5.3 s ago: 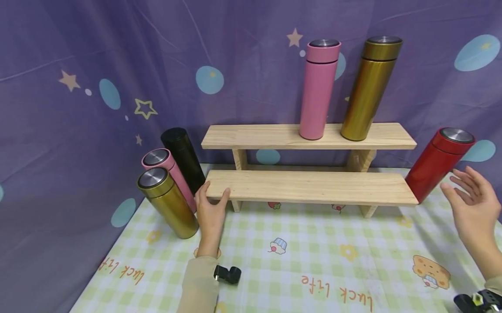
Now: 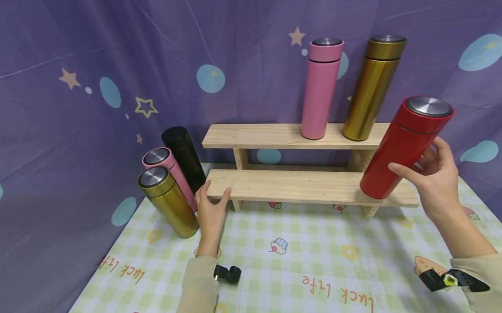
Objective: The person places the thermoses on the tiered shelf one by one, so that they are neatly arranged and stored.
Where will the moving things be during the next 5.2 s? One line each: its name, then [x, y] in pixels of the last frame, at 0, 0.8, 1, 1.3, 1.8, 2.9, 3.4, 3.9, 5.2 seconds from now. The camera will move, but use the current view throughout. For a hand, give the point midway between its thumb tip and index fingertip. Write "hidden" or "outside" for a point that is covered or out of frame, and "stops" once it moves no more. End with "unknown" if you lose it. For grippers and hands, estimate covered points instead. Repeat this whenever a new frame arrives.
red thermos: [404, 148] [373, 142] [365, 140] [350, 138] [327, 129] [293, 107] [286, 101] [280, 93] [272, 88]
right hand: [400, 151] [369, 142] [360, 141] [344, 139] [323, 129] [290, 105] [283, 95] [276, 87] [268, 83]

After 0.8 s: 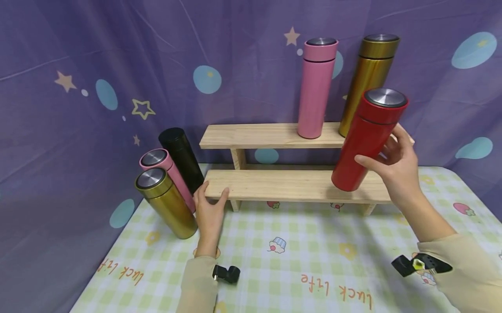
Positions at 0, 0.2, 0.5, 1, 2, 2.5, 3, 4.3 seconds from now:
red thermos: [368, 140] [360, 138] [344, 136] [323, 128] [289, 107] [282, 100] [275, 93] [267, 88]
right hand: [364, 141] [356, 140] [339, 138] [319, 128] [286, 105] [279, 95] [272, 87] [264, 83]

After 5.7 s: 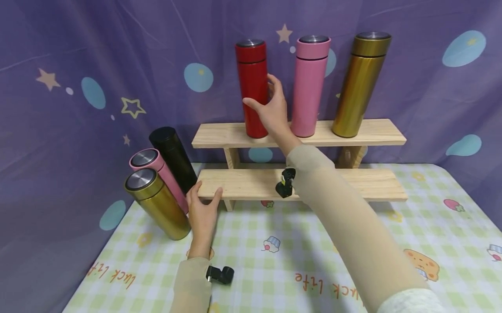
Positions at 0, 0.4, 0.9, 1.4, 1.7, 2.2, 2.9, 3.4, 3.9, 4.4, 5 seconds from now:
right hand: [250, 86] [252, 88] [261, 96] [266, 106] [272, 116] [283, 131] [308, 154] [329, 165] [352, 169] [376, 169] [399, 175]

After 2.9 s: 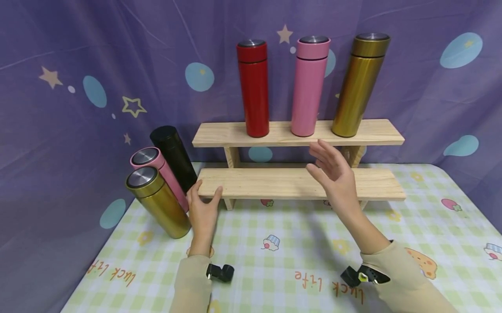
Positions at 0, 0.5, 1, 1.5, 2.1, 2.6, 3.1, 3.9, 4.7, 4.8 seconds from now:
right hand: [308, 153] [328, 164] [352, 168] [375, 169] [398, 174] [396, 180] [387, 182] stops

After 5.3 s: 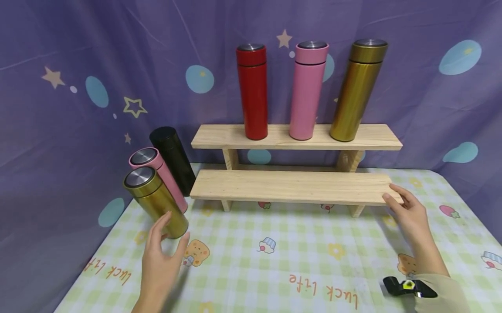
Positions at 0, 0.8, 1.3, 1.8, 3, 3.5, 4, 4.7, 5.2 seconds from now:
gold thermos: [157, 203] [157, 203] [157, 203] [157, 202] [157, 203] [156, 203] [162, 203] [186, 197] [210, 192]
left hand: [173, 223] [145, 217] [145, 210] [151, 208] [151, 205] [152, 207] [159, 208] [184, 203] [206, 197]

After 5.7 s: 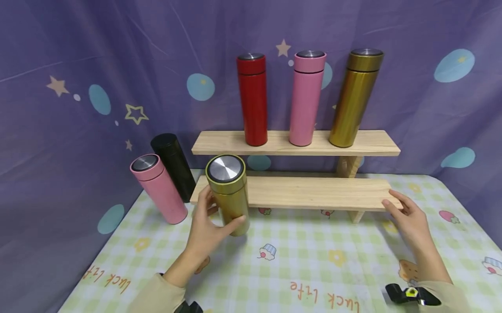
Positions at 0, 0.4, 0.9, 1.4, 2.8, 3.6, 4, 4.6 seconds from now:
gold thermos: [231, 195] [246, 186] [267, 179] [283, 173] [317, 163] [341, 157] [351, 154] [352, 157]
left hand: [226, 199] [240, 191] [261, 183] [276, 178] [308, 167] [332, 159] [341, 157] [343, 156]

